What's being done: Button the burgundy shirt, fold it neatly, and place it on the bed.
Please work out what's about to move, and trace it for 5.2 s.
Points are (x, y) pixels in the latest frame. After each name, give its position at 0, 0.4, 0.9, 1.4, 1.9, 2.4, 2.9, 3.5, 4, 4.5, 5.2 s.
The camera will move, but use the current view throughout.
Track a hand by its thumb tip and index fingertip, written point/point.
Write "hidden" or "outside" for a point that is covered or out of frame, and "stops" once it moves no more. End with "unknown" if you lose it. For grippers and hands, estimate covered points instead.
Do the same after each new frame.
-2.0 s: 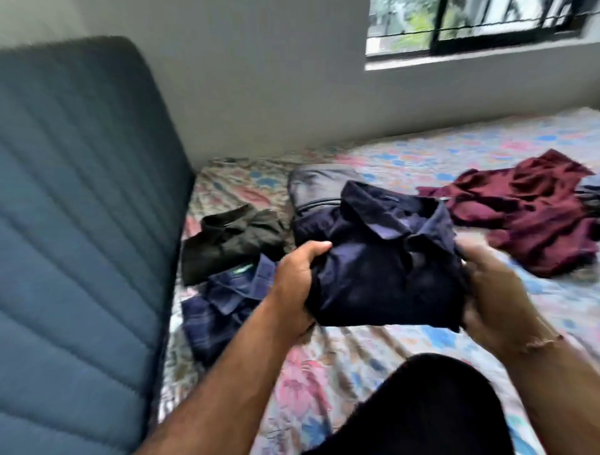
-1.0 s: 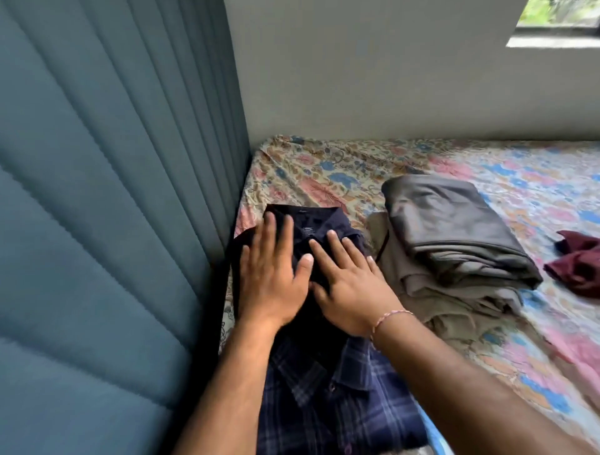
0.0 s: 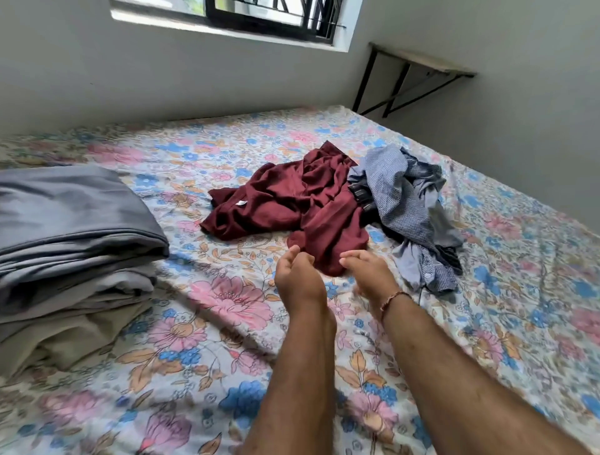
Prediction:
burgundy shirt: (302, 202) (307, 206) (390, 282) (503, 433) outside outside (426, 429) (389, 410) outside (459, 387) outside
left hand: (309, 265)/(305, 250) (315, 245)/(309, 247) (480, 371)/(481, 366) outside outside (513, 433)/outside outside (499, 451)/outside outside (435, 260)/(459, 273) unknown
right hand: (341, 265)/(339, 260) (361, 284)/(361, 298) (497, 385)/(472, 382) outside outside outside outside outside/(470, 451) (503, 440)/(484, 378) outside unknown

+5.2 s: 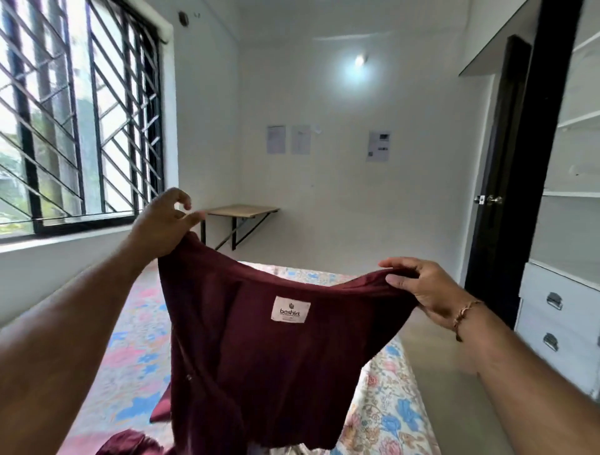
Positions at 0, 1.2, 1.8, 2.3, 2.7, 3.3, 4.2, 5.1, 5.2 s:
burgundy shirt: (272, 361) outside outside outside outside outside outside stops
left hand: (205, 214)/(191, 213) (261, 393)/(257, 395) (309, 438)/(314, 445) outside outside outside outside stops
right hand: (390, 281)/(383, 268) (376, 400)/(385, 402) outside outside outside outside outside outside outside

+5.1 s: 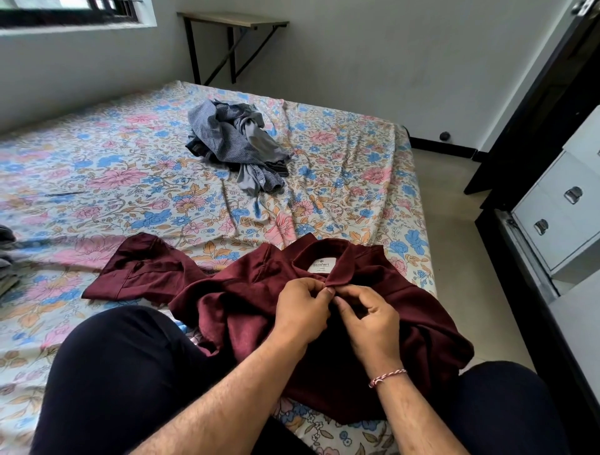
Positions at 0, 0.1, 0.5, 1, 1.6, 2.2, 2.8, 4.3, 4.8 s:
burgundy shirt: (311, 314) (310, 315) (312, 315) (314, 316) (316, 318) (308, 311) (301, 270) (303, 303) (303, 302)
left hand: (329, 288)/(332, 297) (331, 288)/(335, 297) (335, 292)/(335, 301) (340, 294)/(338, 305) (335, 286)/(329, 299) (353, 304)/(349, 264) (285, 185)/(288, 185) (330, 307)/(329, 311) (330, 306)/(330, 310)
right hand: (336, 301)/(336, 292) (336, 302)/(336, 293) (345, 302)/(341, 292) (347, 300)/(352, 303) (342, 301)/(338, 304) (349, 284)/(350, 268) (350, 209)/(356, 216) (340, 311)/(341, 312) (336, 312)/(338, 310)

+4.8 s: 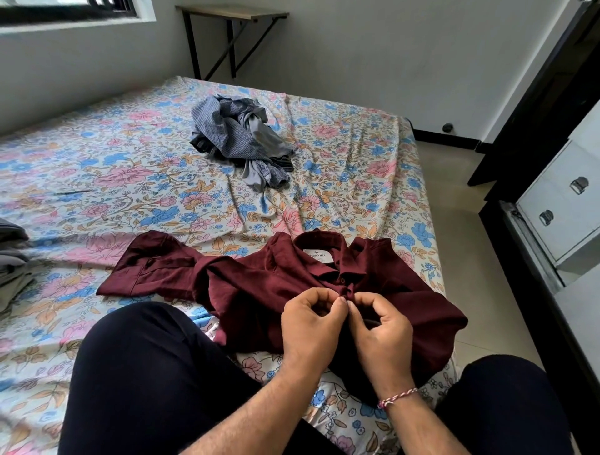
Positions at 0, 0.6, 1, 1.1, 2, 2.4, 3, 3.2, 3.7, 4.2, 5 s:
burgundy shirt: (315, 296) (315, 296) (314, 295) (314, 295) (315, 295) (315, 298) (335, 232) (327, 266) (317, 281) (320, 283) (317, 278)
left hand: (342, 299)/(342, 303) (341, 298)/(341, 301) (339, 299)/(342, 301) (337, 300)/(341, 301) (342, 294)/(346, 304) (344, 294)/(332, 295) (303, 119)/(306, 115) (318, 172)/(312, 169) (343, 287)/(339, 286) (304, 273)/(304, 264) (333, 296)/(343, 277)
right hand: (348, 304)/(350, 302) (356, 306)/(350, 301) (349, 307)/(347, 297) (347, 307)/(343, 296) (352, 300)/(349, 295) (345, 306)/(347, 308) (397, 127)/(412, 135) (376, 171)/(388, 177) (364, 289)/(369, 311) (351, 304)/(361, 315) (352, 301)/(358, 299)

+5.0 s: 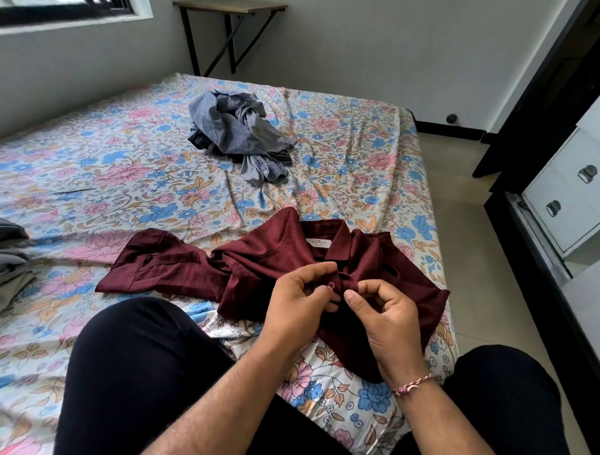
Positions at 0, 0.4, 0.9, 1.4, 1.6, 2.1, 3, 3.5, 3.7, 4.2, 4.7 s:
left hand: (328, 289)/(338, 270) (343, 288)/(340, 279) (339, 287)/(340, 288) (331, 280)/(325, 294) (346, 288)/(339, 298) (340, 284)/(337, 286) (337, 289)/(340, 293) (332, 279)/(330, 288) (339, 285)/(338, 295) (339, 287)/(340, 295) (333, 290)/(333, 300)
right hand: (347, 295)/(353, 292) (350, 292)/(355, 290) (345, 293)/(351, 293) (369, 282)/(375, 286) (349, 291)/(354, 291) (346, 292)/(351, 288) (344, 292)/(348, 289) (357, 286)/(361, 285) (345, 292)/(349, 289) (346, 291)/(350, 287) (341, 297)/(340, 282)

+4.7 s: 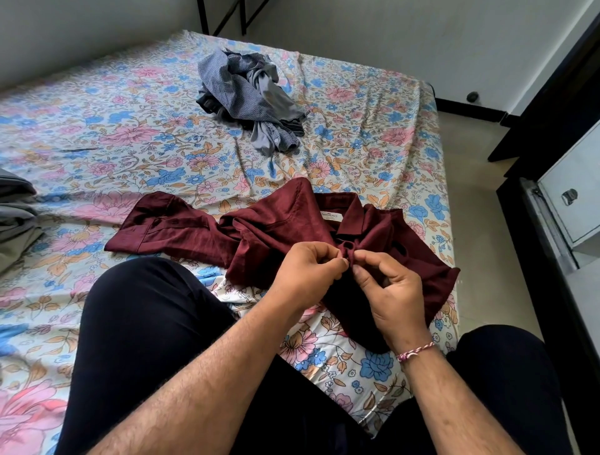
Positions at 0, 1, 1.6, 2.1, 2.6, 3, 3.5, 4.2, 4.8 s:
left hand: (345, 262)/(344, 271) (346, 258)/(350, 265) (343, 254)/(345, 262) (356, 262)/(355, 269) (345, 266)/(347, 274) (339, 263)/(341, 270) (337, 247)/(342, 253) (321, 213)/(332, 200) (316, 195)/(322, 181)
right hand: (352, 269)/(353, 254) (347, 270)/(350, 258) (346, 268)/(349, 256) (360, 271)/(358, 261) (349, 270)/(349, 265) (348, 267)/(349, 262) (341, 270)/(348, 249) (398, 237)/(409, 242) (409, 186)/(416, 191)

